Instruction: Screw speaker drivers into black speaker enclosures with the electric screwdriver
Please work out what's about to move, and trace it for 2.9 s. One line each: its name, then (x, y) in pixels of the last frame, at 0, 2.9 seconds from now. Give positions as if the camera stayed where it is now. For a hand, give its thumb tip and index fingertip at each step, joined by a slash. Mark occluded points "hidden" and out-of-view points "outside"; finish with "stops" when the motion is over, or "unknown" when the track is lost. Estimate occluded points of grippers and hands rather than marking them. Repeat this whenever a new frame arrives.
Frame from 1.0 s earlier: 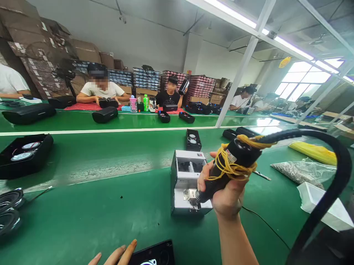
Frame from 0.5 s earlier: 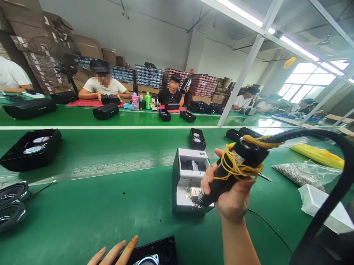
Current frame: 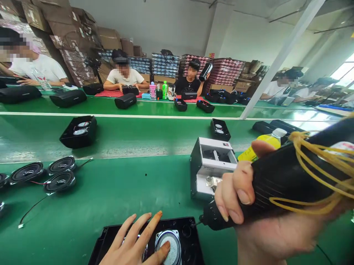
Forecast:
black electric screwdriver with yellow bands: (288, 179) (260, 193)
black speaker enclosure with two drivers: (148, 247) (157, 234)
left hand: (156, 256)/(169, 242) (141, 216)/(153, 198)

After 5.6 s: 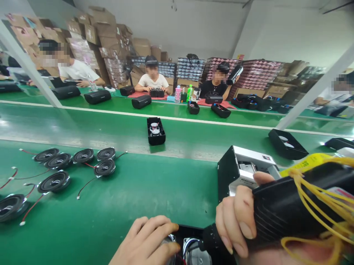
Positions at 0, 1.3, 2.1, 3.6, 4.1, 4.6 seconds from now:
black electric screwdriver with yellow bands: (288, 211) (217, 189) (229, 203) outside outside outside
black speaker enclosure with two drivers: (180, 249) (178, 259) (179, 255) hidden hidden (195, 259)
left hand: (176, 263)/(178, 248) outside/(192, 253) outside/(196, 248) unknown
right hand: outside/(260, 178) (250, 203)/(201, 174) (218, 207)/(189, 194) outside/(330, 166) outside/(330, 169) unknown

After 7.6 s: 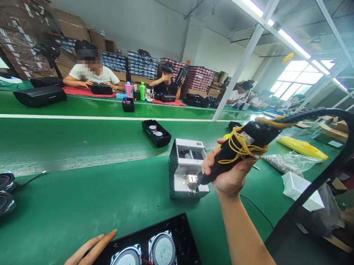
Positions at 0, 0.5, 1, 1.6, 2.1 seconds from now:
black electric screwdriver with yellow bands: (237, 151) (234, 154) (189, 171) (102, 198) (97, 198)
right hand: (260, 155)/(217, 143) (258, 159)/(214, 143) (231, 173)/(170, 147) (112, 202)/(89, 191) (108, 200)/(79, 196)

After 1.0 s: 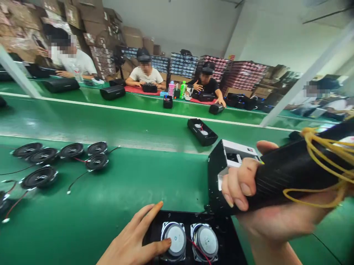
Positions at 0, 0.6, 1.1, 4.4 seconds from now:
black electric screwdriver with yellow bands: (293, 169) (184, 173) (181, 172) hidden
left hand: (149, 240)/(170, 231) outside/(170, 242) outside/(172, 243) (189, 255)/(208, 243)
right hand: outside/(260, 144) (200, 177)/(167, 166) (195, 175)/(163, 167) unknown

